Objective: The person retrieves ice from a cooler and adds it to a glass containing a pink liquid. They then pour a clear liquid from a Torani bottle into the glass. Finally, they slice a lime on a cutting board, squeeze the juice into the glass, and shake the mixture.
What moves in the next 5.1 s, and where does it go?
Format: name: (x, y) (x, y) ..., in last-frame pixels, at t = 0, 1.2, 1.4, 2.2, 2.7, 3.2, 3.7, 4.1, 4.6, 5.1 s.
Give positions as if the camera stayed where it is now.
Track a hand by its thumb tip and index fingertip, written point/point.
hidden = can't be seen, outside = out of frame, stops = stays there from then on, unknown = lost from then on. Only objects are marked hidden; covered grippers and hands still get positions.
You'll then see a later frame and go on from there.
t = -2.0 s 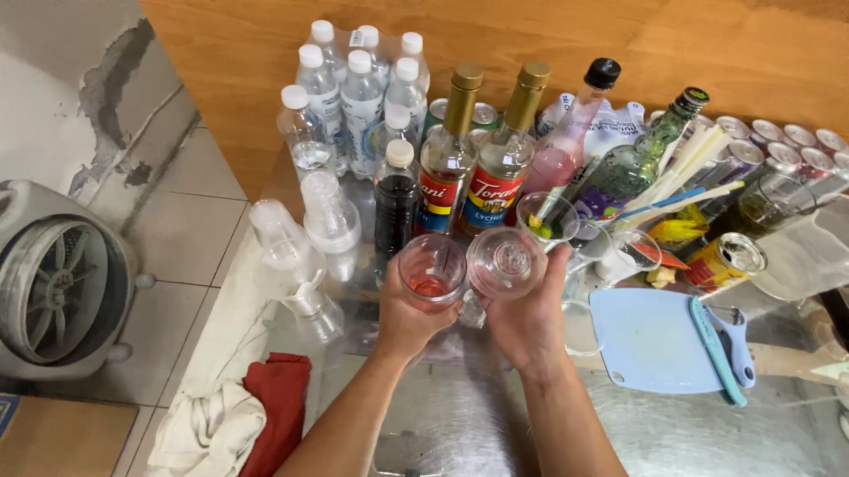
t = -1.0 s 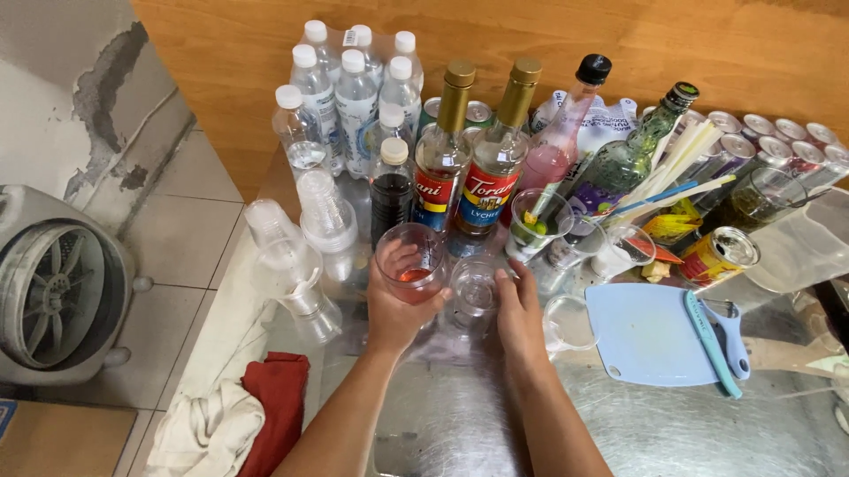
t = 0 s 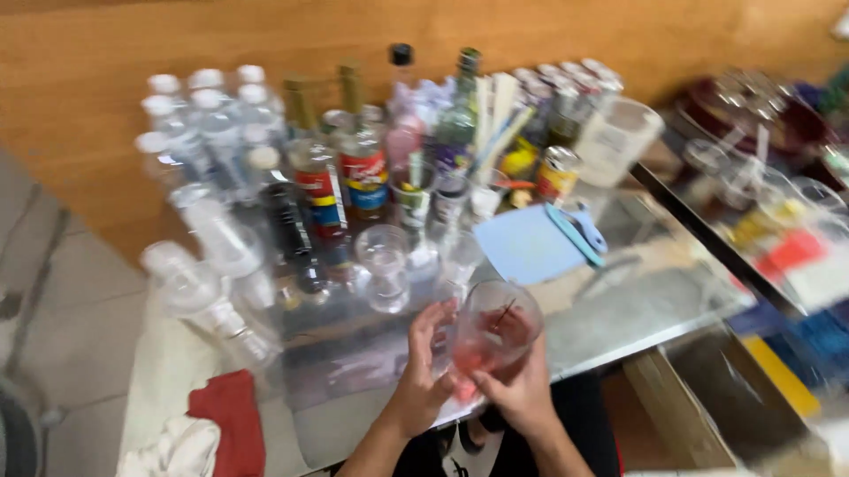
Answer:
clear shaker cup with pink liquid: (494, 338) outside outside outside outside outside outside outside outside outside
yellow cooler lid: (780, 375) (780, 375) (780, 375) (780, 375) (780, 375) (780, 375) (780, 375) (809, 369) (786, 339) (806, 348)
left hand: (450, 382)/(439, 307) outside outside outside outside outside outside outside outside outside
right hand: (471, 372)/(504, 309) outside outside outside outside outside (779, 443)/(763, 433) (799, 398)/(799, 382) (760, 368)/(755, 354) (757, 406)/(733, 391)

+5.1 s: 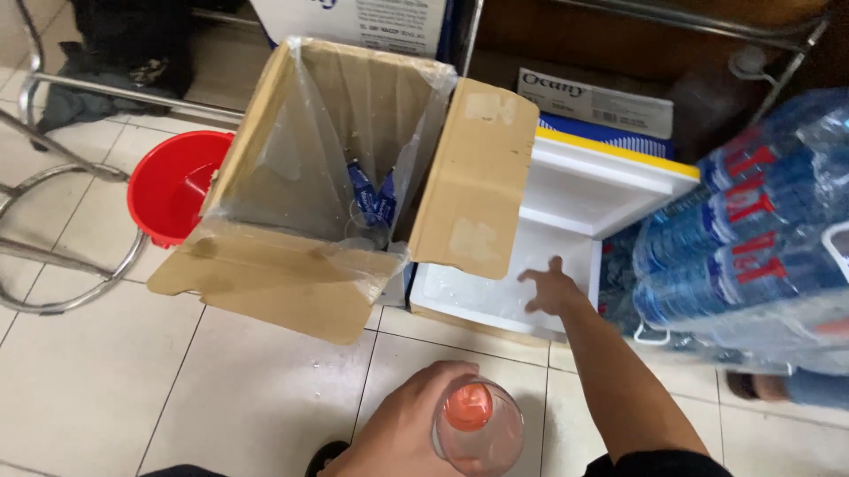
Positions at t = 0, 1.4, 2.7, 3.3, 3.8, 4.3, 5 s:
clear shaker cup with pink liquid: (475, 423) (461, 397) (519, 335) (512, 337) (499, 358) (482, 353) (435, 383)
clear plastic ice scoop cup: hidden (538, 273) (577, 294) (639, 283) hidden hidden hidden
left hand: (482, 468)/(475, 373) (475, 442)/(455, 361) (539, 385)/(516, 297) (522, 391)/(503, 307) (503, 395)/(500, 316) (504, 409)/(470, 322) (456, 429)/(421, 348)
right hand: (530, 311)/(522, 282) (528, 281)/(530, 257) (578, 339)/(611, 269) (634, 318)/(673, 249) (554, 313)/(563, 274) (538, 269)/(539, 253) (507, 304)/(523, 299)

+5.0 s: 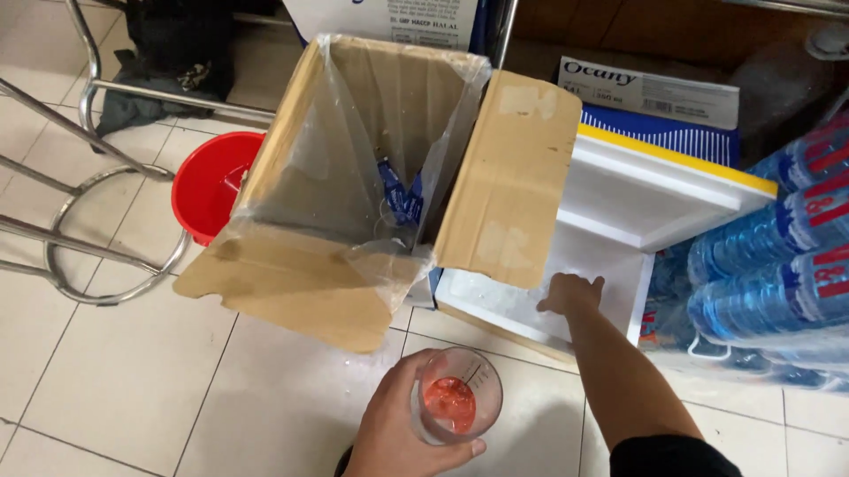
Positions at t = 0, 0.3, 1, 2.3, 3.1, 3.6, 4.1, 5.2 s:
clear shaker cup with pink liquid: (456, 395) (449, 390) (492, 340) (511, 371) (511, 389) (231, 240) hidden hidden
yellow cooler lid: (653, 189) (653, 189) (653, 189) (567, 281) (559, 230) (559, 230) hidden hidden
left hand: (478, 447)/(443, 357) (474, 437)/(435, 353) (519, 406)/(491, 337) (541, 470)/(522, 350) (532, 397)/(548, 408) unknown
right hand: (539, 309)/(556, 304) (538, 298)/(548, 306) (531, 353)/(515, 325) (550, 340)/(547, 317) (546, 330)/(547, 307) unknown

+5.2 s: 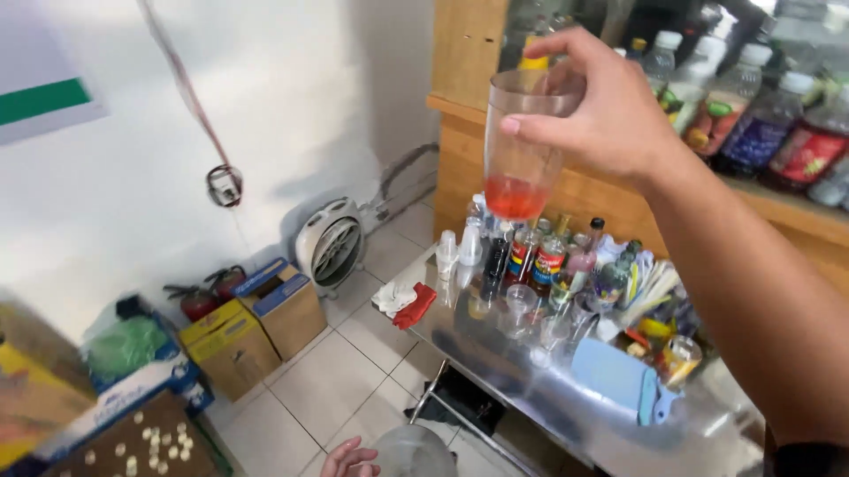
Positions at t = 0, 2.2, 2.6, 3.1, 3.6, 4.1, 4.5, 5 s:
clear shaker cup with pink liquid: (527, 146) (537, 205) (482, 295) (481, 307) (491, 304) stops
Torani lychee syrup bottle: (550, 257) (550, 257) (550, 257) (550, 257) (550, 257) (548, 252) (555, 219) (520, 253)
gold bottle cap: (565, 217) (565, 217) (565, 217) (565, 217) (570, 201) (575, 181) (580, 162) (540, 173)
left hand: (367, 464)/(360, 443) (471, 345)/(477, 332) (465, 330)/(471, 313) (465, 331)/(470, 321) (466, 328)/(470, 323) (473, 335)/(475, 325) (489, 334)/(480, 313) (507, 284)/(503, 242)
right hand: (508, 127)/(528, 56) (537, 200)/(564, 171) (472, 298)/(496, 271) (489, 296)/(509, 270) (547, 215)/(555, 204) (555, 215)/(559, 210) (557, 177)/(568, 169) (516, 184)/(526, 182)

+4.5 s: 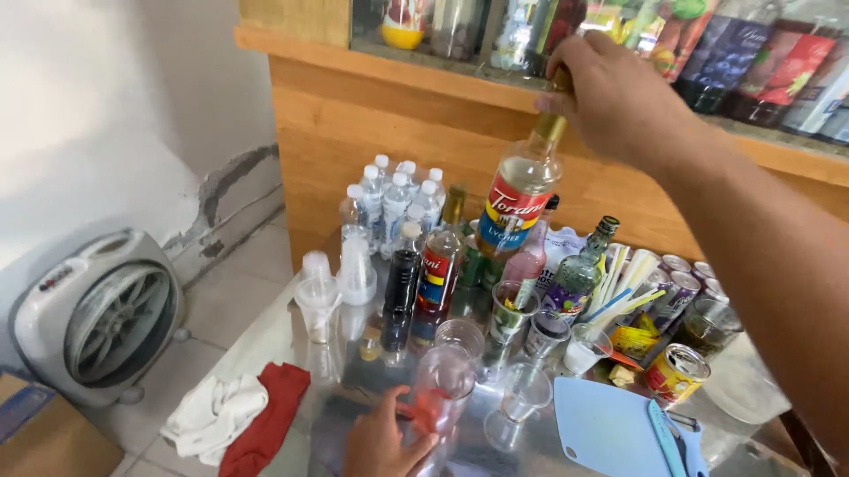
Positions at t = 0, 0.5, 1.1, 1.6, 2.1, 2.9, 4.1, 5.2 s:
Torani lychee syrup bottle: (517, 199) (489, 281) (412, 342) (343, 335) (346, 345) (344, 346) (347, 337) (349, 339)
gold bottle cap: (564, 77) (547, 69) (491, 235) (424, 276) (462, 310) hidden hidden hidden
left hand: (435, 434)/(407, 393) (521, 369)/(459, 257) (418, 416)/(407, 327) (334, 390)/(341, 314) (318, 392)/(337, 318) (316, 386)/(341, 315) (317, 374)/(346, 306) (317, 371)/(351, 308)
right hand: (540, 102)/(556, 85) (510, 79)/(525, 80) (505, 246)/(484, 220) (427, 265)/(421, 261) (463, 326)/(458, 297) (451, 336)/(442, 316) (456, 337)/(443, 322) (460, 343)/(448, 330)

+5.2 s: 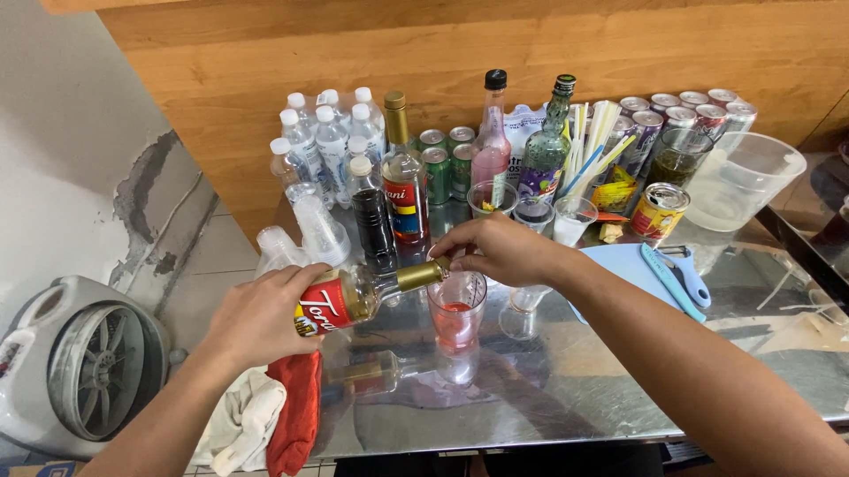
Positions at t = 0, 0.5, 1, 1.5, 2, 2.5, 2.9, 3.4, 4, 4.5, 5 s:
left hand: (318, 345)/(327, 270) (314, 340)/(326, 267) (308, 337)/(324, 265) (306, 334)/(323, 263) (307, 334)/(322, 264) (307, 332)/(321, 262) (303, 333)/(321, 262) (301, 332)/(320, 262) (301, 333)/(320, 263) (325, 354)/(328, 278) (354, 341)/(341, 268)
right hand: (452, 264)/(435, 255) (452, 268)/(435, 259) (452, 271)/(435, 261) (452, 270)/(435, 262) (452, 272)/(435, 263) (452, 272)/(435, 264) (452, 272)/(435, 263) (452, 274)/(435, 263) (452, 274)/(436, 265) (452, 271)/(437, 245) (438, 219)/(437, 210)

